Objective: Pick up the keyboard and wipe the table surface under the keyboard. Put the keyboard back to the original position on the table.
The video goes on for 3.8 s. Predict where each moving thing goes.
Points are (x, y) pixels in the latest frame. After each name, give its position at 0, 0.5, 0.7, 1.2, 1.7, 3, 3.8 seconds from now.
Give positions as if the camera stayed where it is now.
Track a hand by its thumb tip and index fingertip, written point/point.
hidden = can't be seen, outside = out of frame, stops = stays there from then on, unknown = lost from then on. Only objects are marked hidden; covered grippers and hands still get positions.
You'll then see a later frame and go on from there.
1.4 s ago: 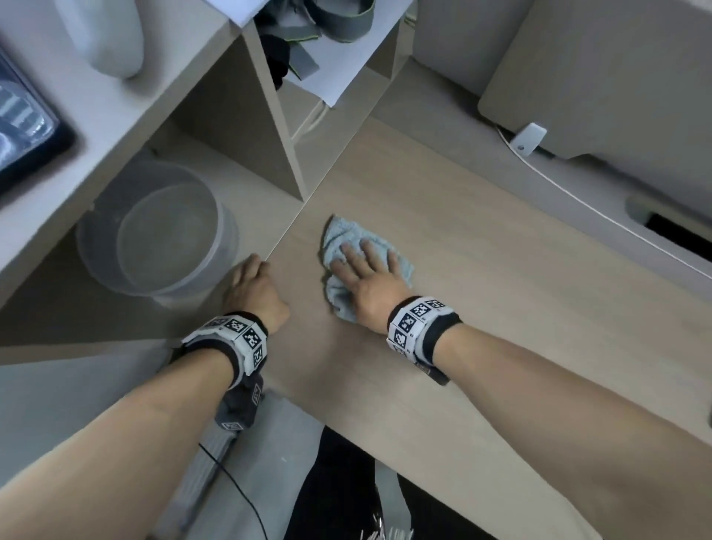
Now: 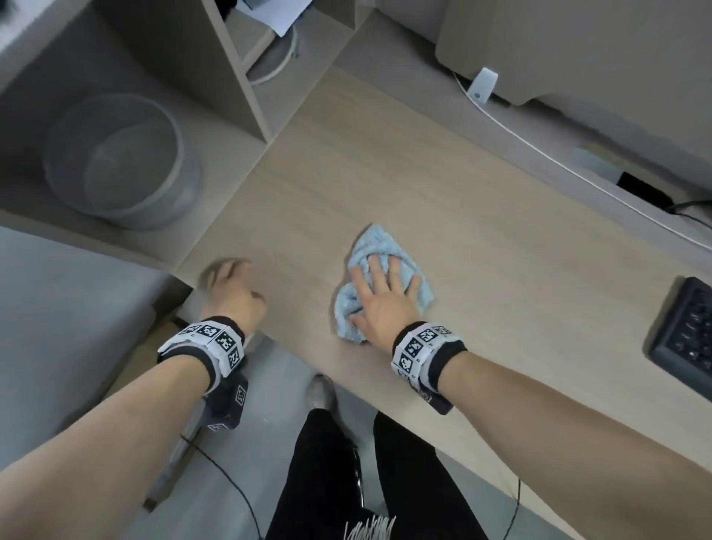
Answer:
light blue cloth: (380, 281) (300, 212) (240, 250) (314, 277) (265, 257) stops
black keyboard: (688, 336) (688, 336) (688, 336) (688, 336) (688, 336) outside (587, 216)
left hand: (251, 295)/(250, 267) (184, 316)/(177, 283) (187, 311)/(178, 275) (194, 308)/(193, 276) (212, 301)/(215, 276) outside/(689, 316) (521, 136)/(486, 144)
right hand: (354, 310)/(361, 263) (270, 245)/(278, 201) (215, 286)/(208, 244) (304, 270)/(302, 249) (295, 260)/(316, 227) outside outside

